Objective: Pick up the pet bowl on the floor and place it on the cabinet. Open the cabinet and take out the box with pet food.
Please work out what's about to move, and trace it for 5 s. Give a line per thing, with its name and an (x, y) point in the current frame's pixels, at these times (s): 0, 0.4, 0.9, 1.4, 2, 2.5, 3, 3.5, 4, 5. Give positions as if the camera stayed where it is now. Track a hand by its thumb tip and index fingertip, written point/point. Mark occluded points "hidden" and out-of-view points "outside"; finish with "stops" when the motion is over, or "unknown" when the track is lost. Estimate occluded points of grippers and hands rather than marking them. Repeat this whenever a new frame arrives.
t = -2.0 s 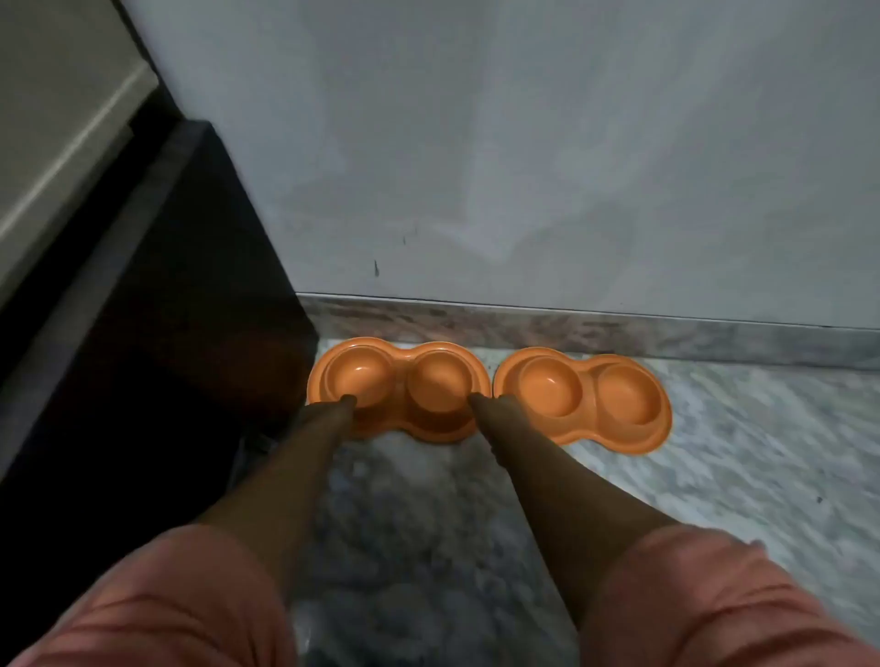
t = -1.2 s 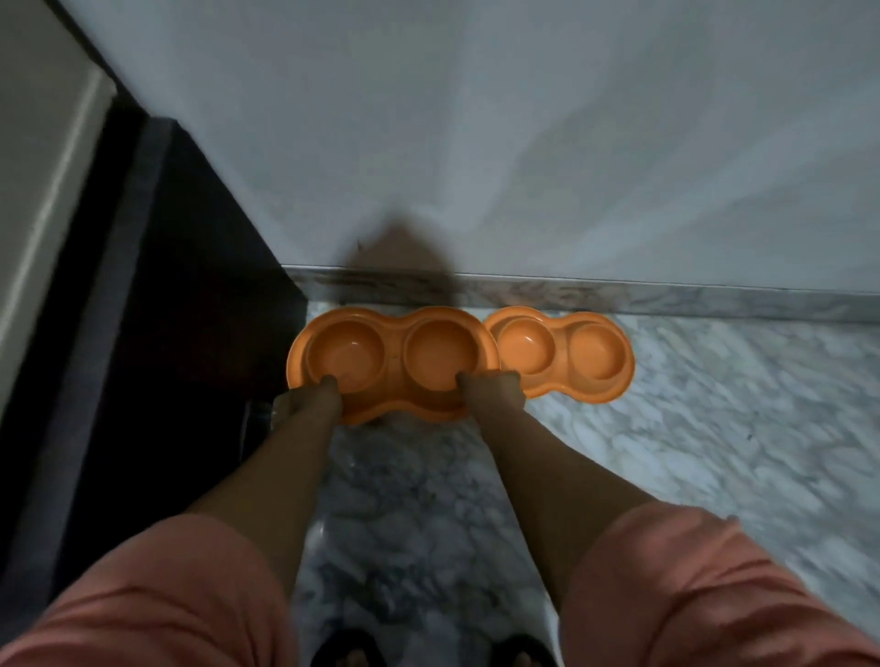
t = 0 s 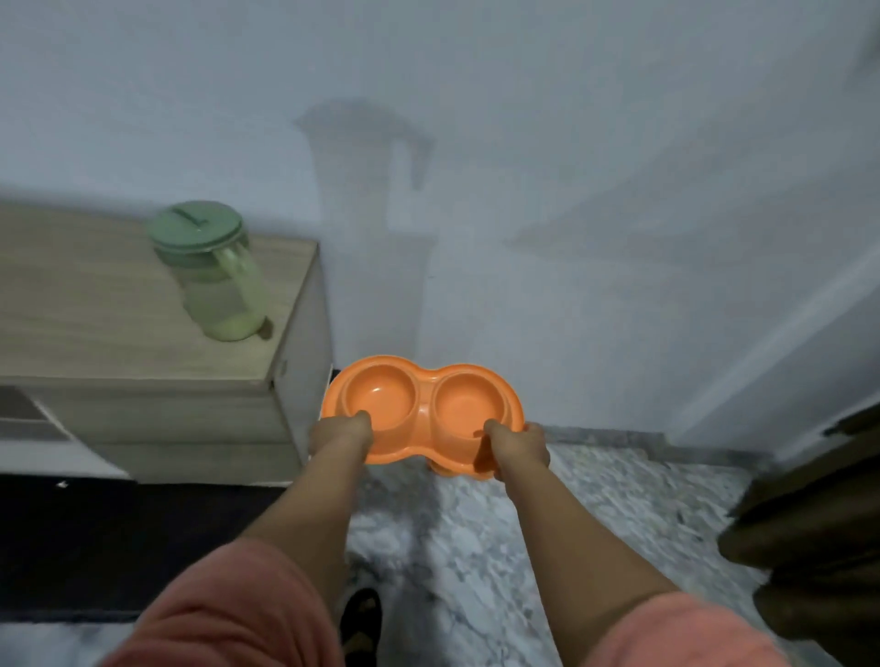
orange double pet bowl: (424, 413) (298, 442) (23, 365) (49, 312) (75, 316) stops
wooden cabinet door: (172, 429) (172, 429) (172, 429) (172, 429) (172, 429) (172, 429) (186, 433) (179, 439) (221, 488) (331, 529)
left hand: (362, 416)/(344, 430) (213, 456)/(204, 474) outside outside outside outside outside outside outside (5, 427)/outside
right hand: (486, 423)/(518, 424) (370, 450)/(408, 448) (92, 378)/(166, 382) (106, 316)/(148, 335) (126, 309)/(175, 329) (128, 348)/(152, 355) outside/(0, 409) outside (17, 483)/(86, 457) (133, 506)/(195, 462)

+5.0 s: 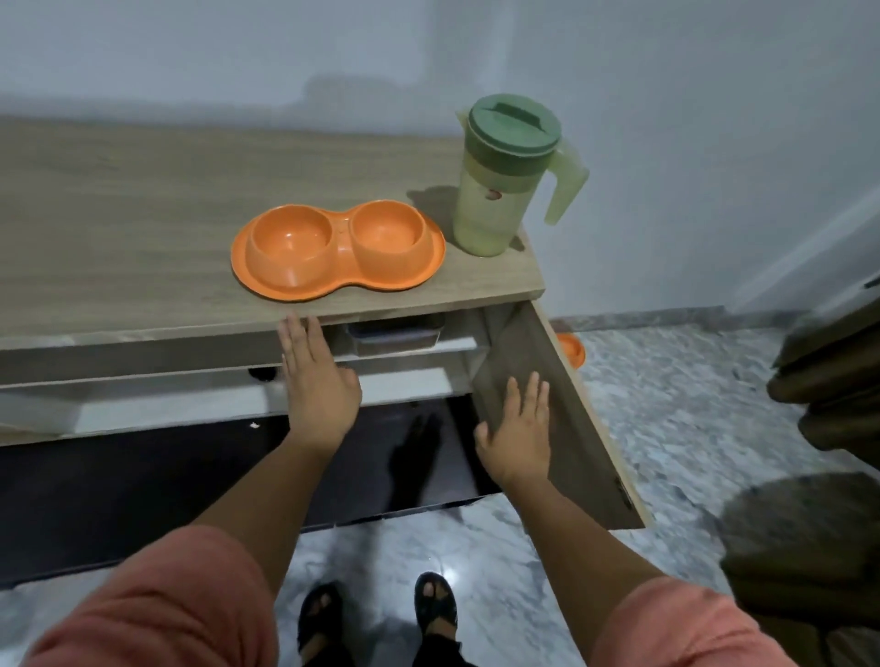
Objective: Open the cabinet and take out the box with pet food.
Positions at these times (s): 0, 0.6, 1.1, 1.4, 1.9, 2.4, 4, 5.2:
wooden cabinet door: (561, 419) (549, 403) stops
clear plastic pet food box: (396, 338) (396, 338) (398, 334) (396, 353) (379, 434) (223, 411) (311, 142) (303, 139)
clear lid with blue label: (396, 326) (396, 326) (397, 324) (395, 337) (376, 417) (223, 365) (316, 138) (327, 148)
left hand: (339, 367)/(305, 320) (374, 332)/(362, 352) (370, 344)/(371, 342) (370, 363)/(363, 363) (345, 445)/(331, 440) (171, 416)/(140, 399) (228, 119)/(253, 160) (311, 101)/(313, 98)
right hand: (483, 417)/(516, 373) (432, 340)/(450, 337) (429, 327)/(435, 328) (432, 345)/(437, 352) (420, 429)/(419, 437) (321, 388)/(314, 397) (375, 109)/(370, 143) (348, 148)/(347, 171)

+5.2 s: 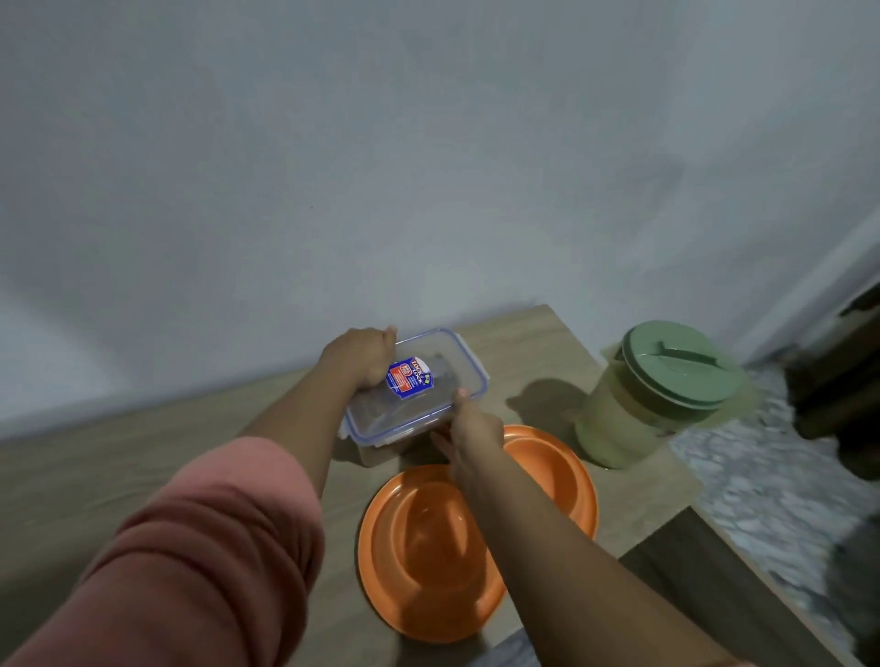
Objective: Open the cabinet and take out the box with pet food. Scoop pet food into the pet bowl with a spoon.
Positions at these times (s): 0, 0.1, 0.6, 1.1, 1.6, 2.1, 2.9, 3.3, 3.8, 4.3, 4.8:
clear plastic pet food box: (415, 406) (415, 405) (416, 410) (416, 410) (416, 410) (416, 410) (412, 392) (416, 388) (391, 455) outside outside
clear lid with blue label: (411, 380) (413, 379) (415, 366) (303, 394) (258, 546) (257, 562) (217, 580) stops
metal spoon: hidden hidden hidden (420, 406) (420, 406) (420, 406) (398, 409) (401, 396) (418, 376) (408, 502) (417, 630)
left hand: (385, 335)/(375, 322) (391, 349)/(377, 316) (376, 309)/(354, 318) (221, 396)/(222, 411) (149, 637)/(154, 634) (188, 552)/(189, 565) (345, 394)/(340, 402) (348, 392)/(341, 395) (316, 444)/(279, 434) outside outside
right hand: (453, 390)/(446, 405) (454, 391)/(446, 404) (454, 370)/(488, 399) (333, 375)/(350, 389) (270, 557)/(296, 549) (327, 491)/(323, 509) (420, 390)/(398, 387) (420, 374)/(399, 370) (399, 346)/(387, 348) (412, 419)/(393, 442) (419, 523)/(405, 591)

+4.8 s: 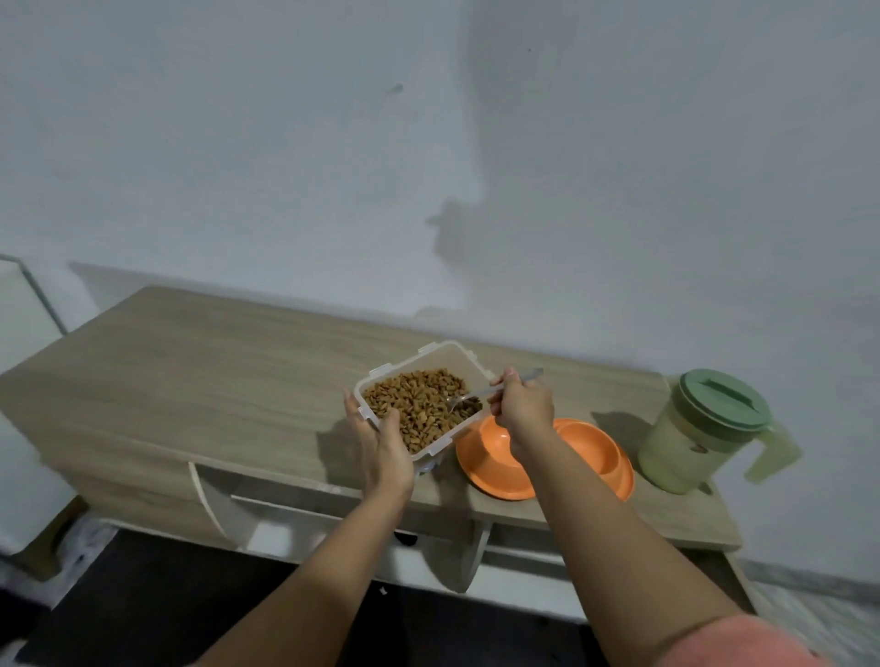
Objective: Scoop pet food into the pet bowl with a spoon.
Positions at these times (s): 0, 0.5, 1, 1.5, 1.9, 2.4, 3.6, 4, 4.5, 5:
clear plastic pet food box: (425, 403) (461, 394) (484, 406) (465, 413) (470, 417) (480, 423) (459, 422) (453, 414) (471, 415) (484, 417)
metal spoon: (492, 389) (518, 370) (544, 373) (567, 391) (567, 357) (520, 388) (537, 379) (555, 402) (518, 363) (516, 393)
left hand: (392, 405)/(347, 385) (421, 408)/(374, 400) (439, 422)/(389, 421) (419, 437)/(370, 439) (424, 438)/(375, 440) (430, 440)/(379, 440) (414, 448)/(368, 452) (410, 440)/(365, 446) (426, 436)/(376, 435) (437, 436)/(383, 428)
right hand: (508, 371)/(491, 387) (538, 353)/(522, 367) (562, 354)/(551, 366) (580, 364)/(564, 381) (579, 338)/(562, 347) (520, 359)/(507, 379) (559, 365)/(547, 374) (552, 385)/(545, 401) (516, 349)/(504, 357) (514, 372)/(505, 397)

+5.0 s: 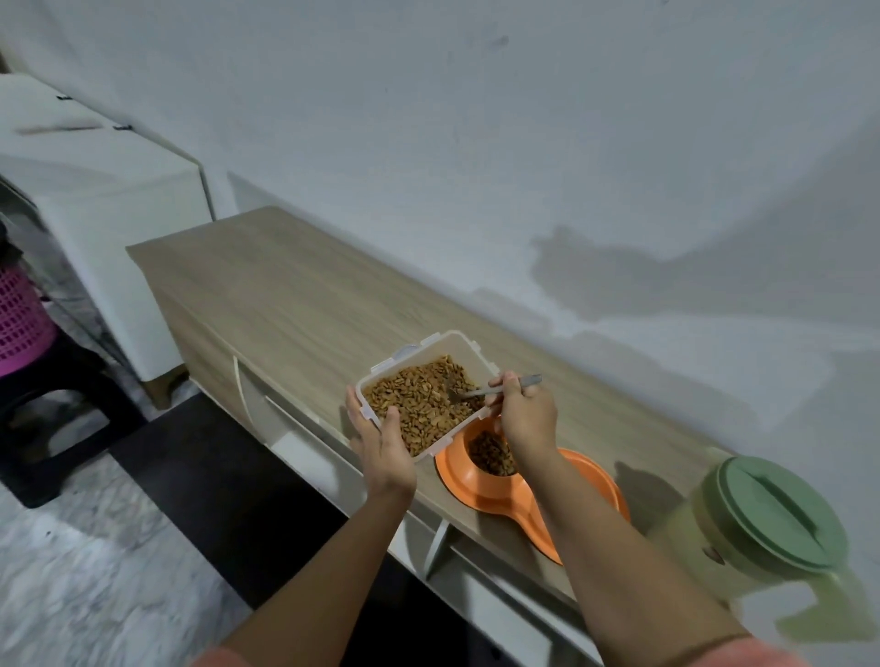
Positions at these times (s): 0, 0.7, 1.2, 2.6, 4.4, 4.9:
clear plastic pet food box: (426, 396) (422, 399) (410, 388) (394, 421) (568, 367) (566, 368)
metal spoon: (491, 391) (496, 384) (532, 385) (391, 430) (572, 365) (572, 365)
left hand: (394, 402)/(350, 374) (392, 410)/(348, 387) (375, 402)/(337, 390) (355, 421)/(322, 402) (536, 335)/(534, 326) (524, 321)/(520, 324)
right hand: (511, 373)/(487, 394) (540, 376)/(515, 381) (576, 382)/(551, 386) (408, 404)/(394, 381) (610, 390)/(601, 401) (627, 375)/(649, 389)

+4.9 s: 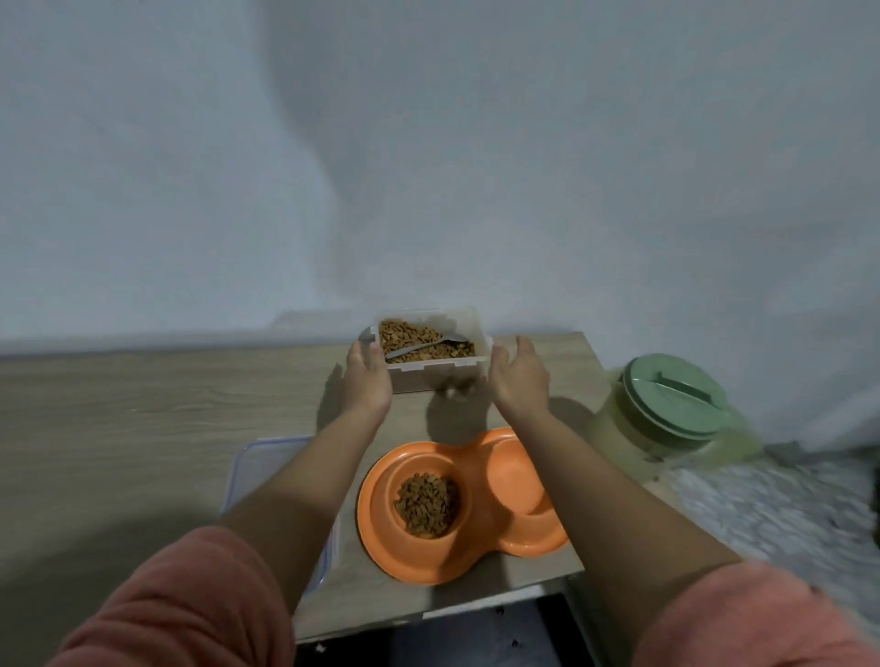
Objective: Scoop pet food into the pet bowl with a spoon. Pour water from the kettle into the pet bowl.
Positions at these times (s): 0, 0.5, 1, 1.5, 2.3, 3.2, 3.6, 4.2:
green lidded water pitcher: (657, 417) (657, 417) (657, 417) (655, 432) (651, 467) (651, 471) (653, 474) (649, 466)
left hand: (369, 340)/(360, 339) (458, 428)/(430, 400) (548, 581)/(508, 550) (527, 601)/(489, 553) (522, 609)/(490, 551) (515, 613)/(487, 552) stops
right hand: (501, 340)/(519, 336) (605, 378)/(602, 346) (739, 452)/(733, 402) (734, 435)/(721, 415) (705, 441)/(671, 407) (699, 441)/(668, 415) (691, 442)/(667, 418) (713, 437)/(680, 406)

